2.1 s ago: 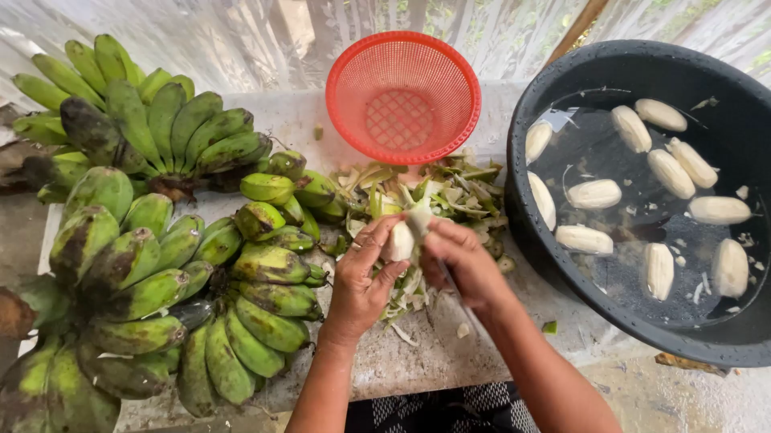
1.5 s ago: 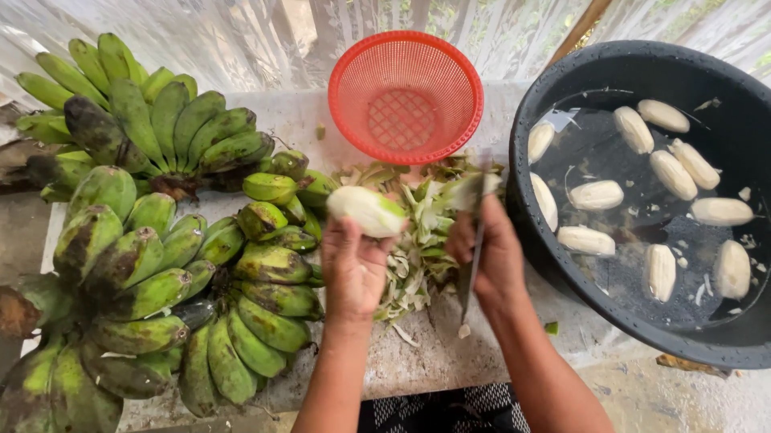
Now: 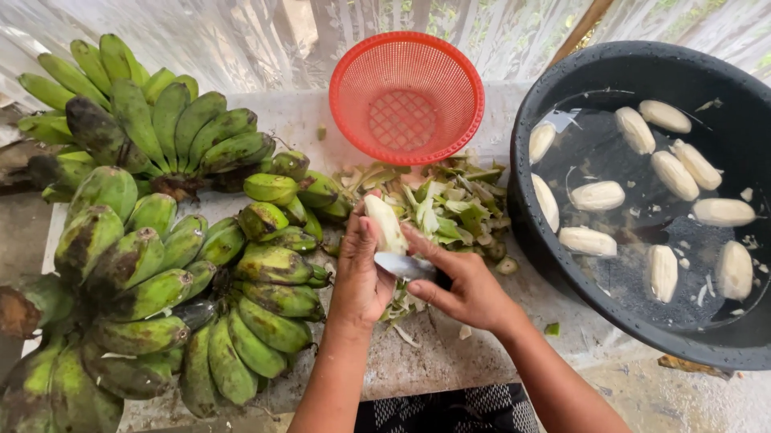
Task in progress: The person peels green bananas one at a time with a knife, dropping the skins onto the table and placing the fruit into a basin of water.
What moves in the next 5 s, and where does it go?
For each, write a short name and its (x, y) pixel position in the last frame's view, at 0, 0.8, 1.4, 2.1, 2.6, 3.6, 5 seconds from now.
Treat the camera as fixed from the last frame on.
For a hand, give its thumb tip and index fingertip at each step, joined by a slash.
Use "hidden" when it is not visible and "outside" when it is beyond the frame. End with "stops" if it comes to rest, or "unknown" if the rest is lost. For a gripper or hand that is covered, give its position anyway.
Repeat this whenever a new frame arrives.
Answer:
kitchen knife: (419, 271) (460, 250) (441, 214) (426, 253) (434, 246) (413, 259) hidden
peeled banana: (384, 227) (384, 230) (400, 226) (400, 218) (401, 220) (401, 218) (395, 226)
left hand: (361, 224)/(375, 195) (365, 216)/(389, 197) (391, 207)/(400, 191) (384, 200)/(401, 189) (380, 207)/(394, 185) (381, 202)/(400, 181) (373, 200)/(405, 185)
right hand: (411, 290)/(409, 228) (457, 232)/(429, 225) (435, 219)/(439, 229) (421, 262)/(424, 266) (430, 255)/(428, 253) (406, 273)/(426, 267) (451, 232)/(436, 200)

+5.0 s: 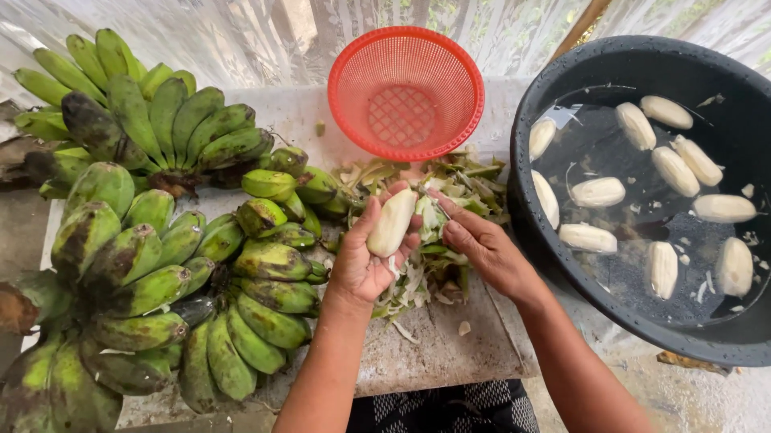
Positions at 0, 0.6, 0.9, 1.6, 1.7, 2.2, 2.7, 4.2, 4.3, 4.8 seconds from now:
kitchen knife: hidden (432, 248) (424, 253) (425, 245) (441, 278) (471, 228) (442, 204) (441, 205) (440, 206) (423, 231)
peeled banana: (392, 223) (382, 203) (388, 205) (385, 209) (385, 209) (371, 212) (383, 215) (399, 222) stops
left hand: (370, 196)/(402, 182) (385, 196)/(378, 168) (374, 194)/(375, 172) (379, 208)/(366, 174) (383, 210)/(366, 173) (342, 196)/(361, 170) (366, 187)/(384, 176) (388, 195)/(405, 185) stops
right hand: (448, 228)/(433, 196) (426, 261)/(419, 219) (415, 273)/(417, 208) (420, 260)/(418, 220) (423, 258)/(419, 219) (457, 206)/(457, 170) (435, 209)/(446, 218) (437, 214)/(445, 220) (435, 215)/(447, 218) (419, 244)/(434, 237)

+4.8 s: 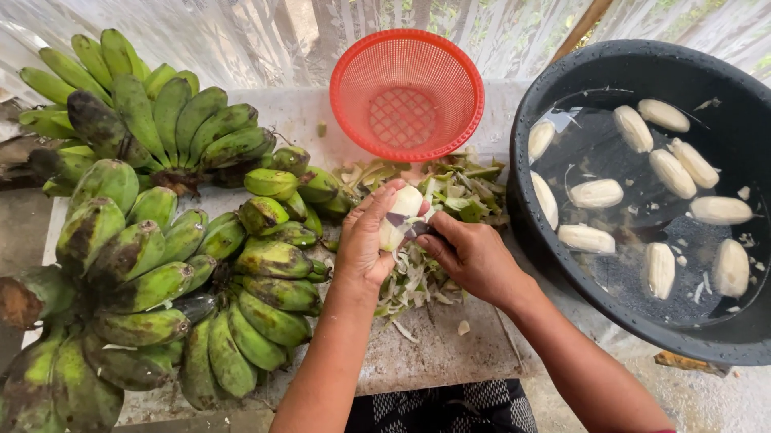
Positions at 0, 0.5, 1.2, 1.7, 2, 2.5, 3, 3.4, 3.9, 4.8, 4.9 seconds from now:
kitchen knife: (424, 229) (424, 233) (447, 207) (442, 212) (410, 254) (445, 198) (436, 210) (441, 208) (449, 202) (449, 200) (443, 208)
right hand: (419, 241)/(435, 235) (423, 244)/(421, 236) (444, 218)/(451, 229) (438, 223)/(454, 224) (411, 266)/(425, 259) (440, 207)/(459, 210) (433, 220)/(448, 224) (439, 219)/(454, 221) (445, 210)/(451, 220) (445, 210)/(460, 214) (439, 218)/(453, 217)

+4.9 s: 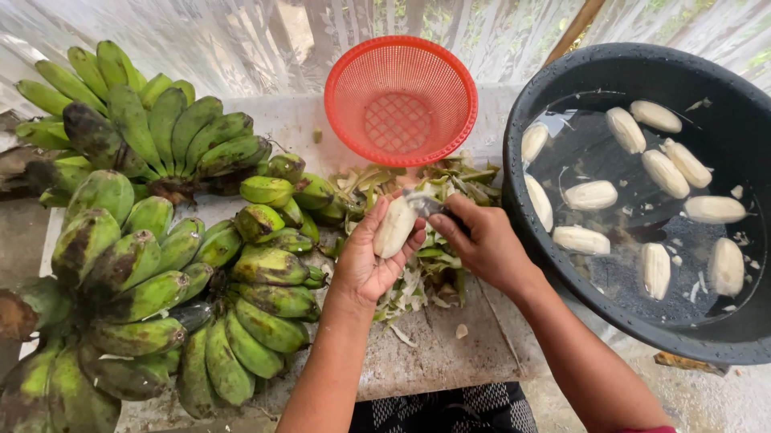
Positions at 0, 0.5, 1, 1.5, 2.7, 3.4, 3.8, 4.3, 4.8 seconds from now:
kitchen knife: (437, 212) (446, 199) (411, 243) (400, 256) (415, 236) (437, 209) (405, 258) (405, 254) (439, 205)
left hand: (379, 199)/(404, 193) (374, 198)/(404, 189) (371, 201)/(399, 191) (364, 195)/(389, 180) (366, 200)/(387, 185) (358, 195)/(397, 187) (370, 197)/(390, 182) (379, 200)/(400, 184) (389, 211)/(408, 197)
right hand: (434, 222)/(447, 220) (440, 208)/(458, 217) (415, 256)/(422, 246) (406, 268)/(420, 254) (414, 247)/(432, 243) (438, 219)/(449, 224) (412, 269)/(426, 264) (409, 267)/(418, 260) (437, 216)/(451, 227)

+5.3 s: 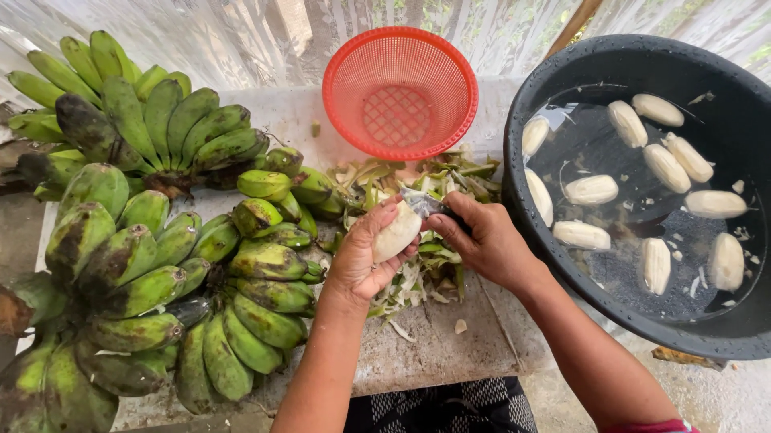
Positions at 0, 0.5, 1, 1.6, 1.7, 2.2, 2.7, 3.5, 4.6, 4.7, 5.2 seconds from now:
kitchen knife: (434, 208) (434, 217) (429, 213) (407, 247) (404, 251) (412, 234) (403, 249) (466, 255) (432, 240) (419, 255) (415, 254)
peeled banana: (396, 231) (398, 232) (398, 216) (392, 211) (386, 211) (382, 212) (382, 210) (392, 219) (402, 233) stops
left hand: (388, 211)/(402, 198) (388, 209)/(403, 194) (377, 197)/(396, 182) (374, 191)/(405, 185) (366, 193)/(398, 189) (359, 195)/(396, 193) (361, 196)/(389, 195) (365, 199)/(411, 190) (375, 215)/(404, 195) (372, 217)/(402, 200) (375, 223)/(401, 203)
right hand: (432, 222)/(440, 221) (430, 230)/(444, 238) (425, 226)/(435, 226) (408, 252)/(413, 241) (407, 264)/(424, 257) (412, 249)/(421, 241) (405, 263)/(415, 247) (455, 229)/(444, 215) (443, 263)/(432, 213) (429, 278)/(419, 229) (431, 277)/(419, 229)

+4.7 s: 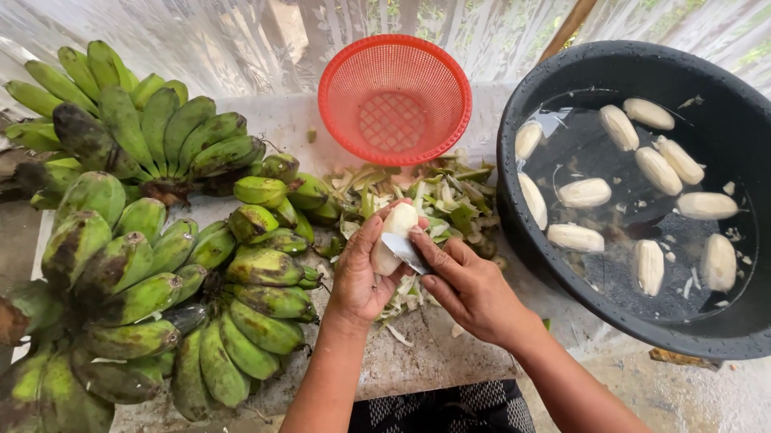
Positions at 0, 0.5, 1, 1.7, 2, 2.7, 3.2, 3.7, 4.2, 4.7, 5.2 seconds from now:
kitchen knife: (416, 259) (412, 258) (479, 314) (455, 275) (390, 263) (452, 266) (444, 265) (435, 253) (459, 265) (477, 265) (421, 261)
peeled banana: (393, 237) (392, 239) (478, 212) (601, 136) stops
green unpeeled banana: (260, 191) (260, 191) (260, 191) (260, 191) (252, 193) (404, 230) (413, 243) (414, 245) (411, 248) (367, 252) (371, 218)
left hand: (369, 222)/(398, 205) (372, 227)/(398, 207) (496, 222)/(500, 192) (289, 218)/(275, 176) (269, 229)/(246, 188) (380, 241)/(379, 220) (421, 282)/(419, 230) (418, 276)/(413, 226) (417, 267)/(413, 222) (379, 271)/(388, 234) (362, 224)/(375, 212)
right hand: (426, 282)/(415, 233) (428, 281)/(415, 234) (461, 250)/(448, 259) (468, 245)/(424, 234) (378, 251)/(351, 238) (452, 262)/(434, 218) (450, 286)/(433, 247) (441, 270)/(436, 258) (463, 237)/(427, 223) (482, 223)/(445, 219) (418, 284)/(428, 221)

